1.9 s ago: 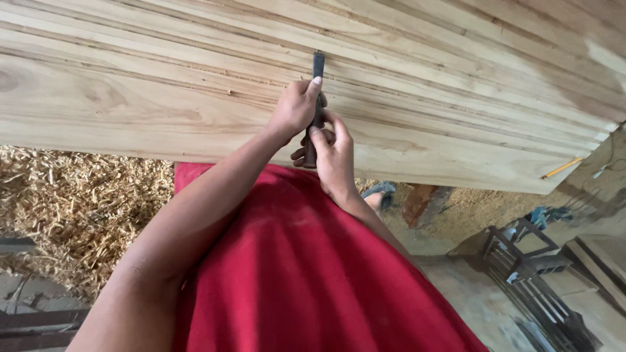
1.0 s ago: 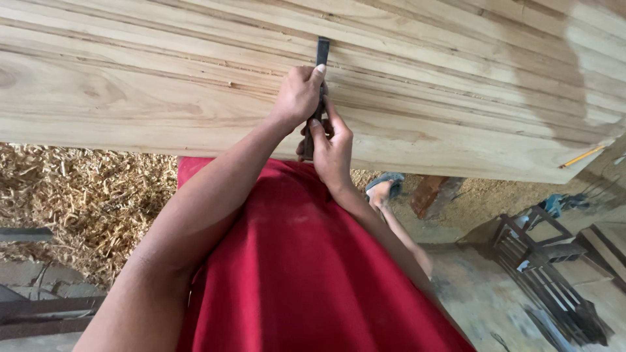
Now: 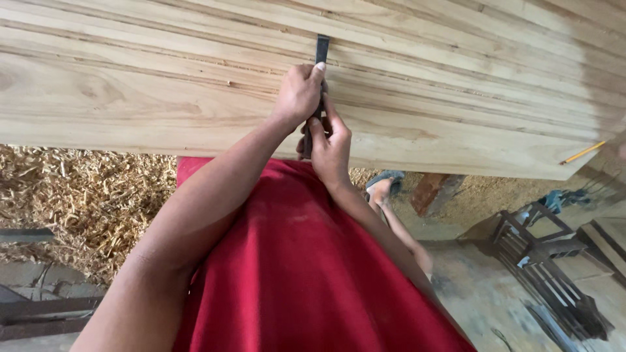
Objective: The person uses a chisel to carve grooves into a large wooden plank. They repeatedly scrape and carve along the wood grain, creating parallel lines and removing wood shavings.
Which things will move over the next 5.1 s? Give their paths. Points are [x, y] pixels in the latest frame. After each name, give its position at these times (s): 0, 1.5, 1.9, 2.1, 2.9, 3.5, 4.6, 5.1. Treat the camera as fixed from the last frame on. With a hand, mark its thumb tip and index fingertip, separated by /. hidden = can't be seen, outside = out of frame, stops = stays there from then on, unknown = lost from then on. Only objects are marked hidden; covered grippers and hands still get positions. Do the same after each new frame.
steel chisel with dark wooden handle: [318, 97] [318, 81] [324, 89] [321, 94] [321, 90] [321, 92] [320, 93] [313, 88]
right hand: [313, 118]/[321, 91] [312, 119]/[326, 90] [320, 123]/[336, 102] [316, 130]/[329, 112] [318, 115]/[324, 80] [320, 108]/[318, 80] [313, 121]/[325, 85] [306, 112]/[317, 74]

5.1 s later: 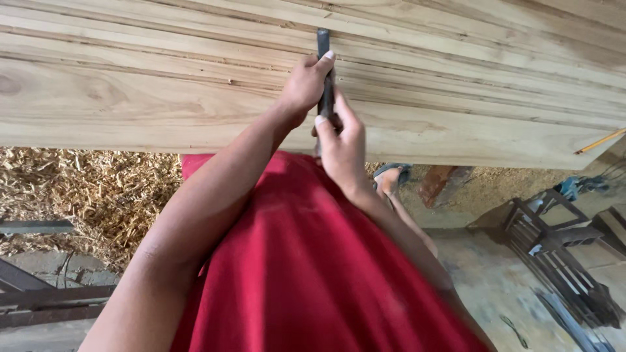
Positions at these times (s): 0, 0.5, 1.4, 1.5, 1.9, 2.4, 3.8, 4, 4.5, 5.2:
steel chisel with dark wooden handle: [326, 91] [325, 94] [343, 72] [342, 70] [339, 71] [332, 77] [347, 72] [341, 78] [341, 71] [344, 78]
left hand: [331, 53]/[330, 79] [337, 58]/[331, 83] [344, 35]/[342, 63] [343, 34]/[341, 60] [343, 35]/[338, 62] [341, 38]/[335, 63] [347, 36]/[345, 62] [348, 37]/[343, 64] [346, 35]/[341, 64] [342, 31]/[341, 58]
right hand: [319, 117]/[329, 78] [313, 126]/[336, 88] [349, 98]/[349, 63] [348, 93]/[346, 60] [342, 96]/[344, 64] [330, 103]/[342, 70] [351, 98]/[352, 70] [342, 103]/[350, 70] [340, 110]/[352, 75] [348, 97]/[354, 67]

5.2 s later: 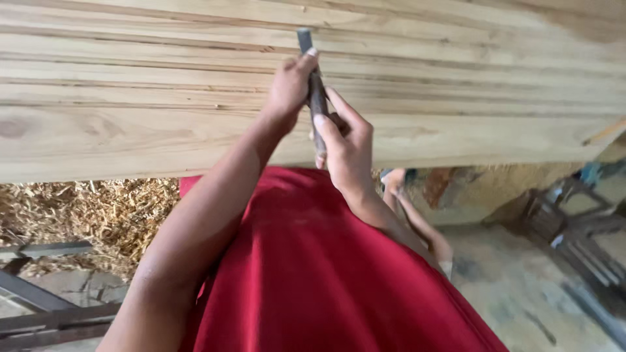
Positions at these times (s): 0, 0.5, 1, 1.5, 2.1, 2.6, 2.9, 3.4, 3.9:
steel chisel with dark wooden handle: [316, 91] [324, 101] [394, 121] [395, 170] [386, 150] [386, 178] [373, 159] [329, 110] [398, 123]
left hand: [312, 44]/[314, 70] [316, 72]/[312, 89] [317, 82]/[326, 36] [313, 66]/[321, 25] [288, 147]/[282, 105] [317, 186]/[314, 148] [315, 168]/[320, 135] [323, 150]/[316, 120] [344, 130]/[349, 102]
right hand: [317, 112]/[323, 80] [334, 142]/[344, 110] [396, 149]/[405, 125] [390, 193]/[402, 173] [378, 178]/[384, 155] [386, 203]/[387, 180] [380, 177]/[376, 156] [346, 125]/[337, 103] [402, 144]/[404, 121]

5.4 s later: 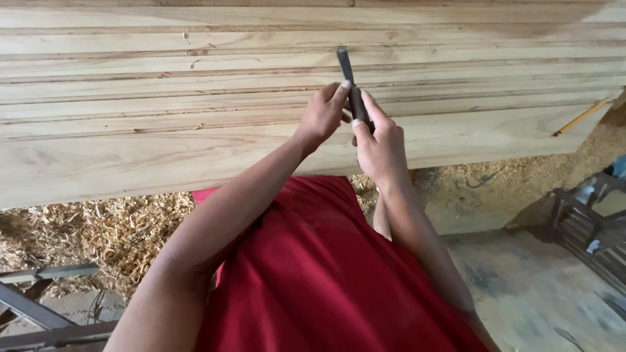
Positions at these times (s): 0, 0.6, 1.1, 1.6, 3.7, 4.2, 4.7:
steel chisel with dark wooden handle: [355, 95] [360, 57] [368, 43] outside outside outside outside
left hand: [347, 83]/[352, 97] [352, 42]/[362, 54] [346, 40]/[356, 44] [243, 36]/outside [234, 21]/outside [238, 25]/outside [236, 24]/outside
right hand: [357, 120]/[362, 87] [363, 87]/[367, 50] [371, 48]/[380, 34] outside outside unknown

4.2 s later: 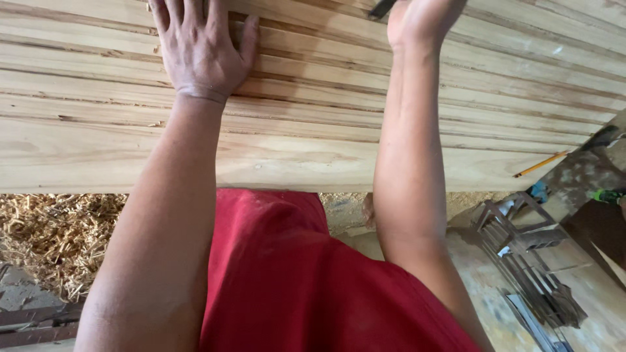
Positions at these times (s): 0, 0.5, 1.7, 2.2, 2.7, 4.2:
steel chisel with dark wooden handle: [432, 9] [419, 7] hidden hidden [458, 22] [348, 97]

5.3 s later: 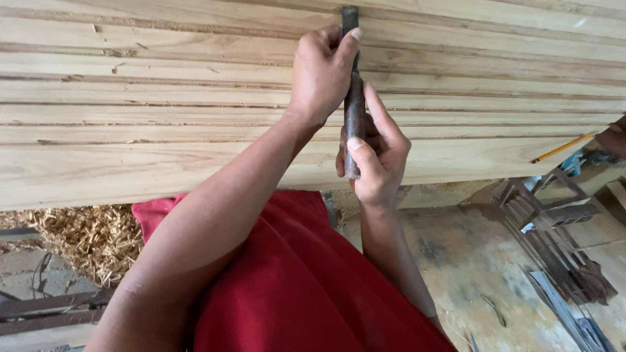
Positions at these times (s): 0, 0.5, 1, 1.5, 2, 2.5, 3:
steel chisel with dark wooden handle: [354, 88] [355, 87] [354, 90] [348, 92] [359, 90] [354, 93] [351, 102]
right hand: [354, 143]/[364, 83] [353, 144]/[367, 86] [359, 138]/[367, 80] [344, 147]/[358, 89] [368, 139]/[372, 84] [352, 150]/[366, 93] [355, 154]/[364, 99]

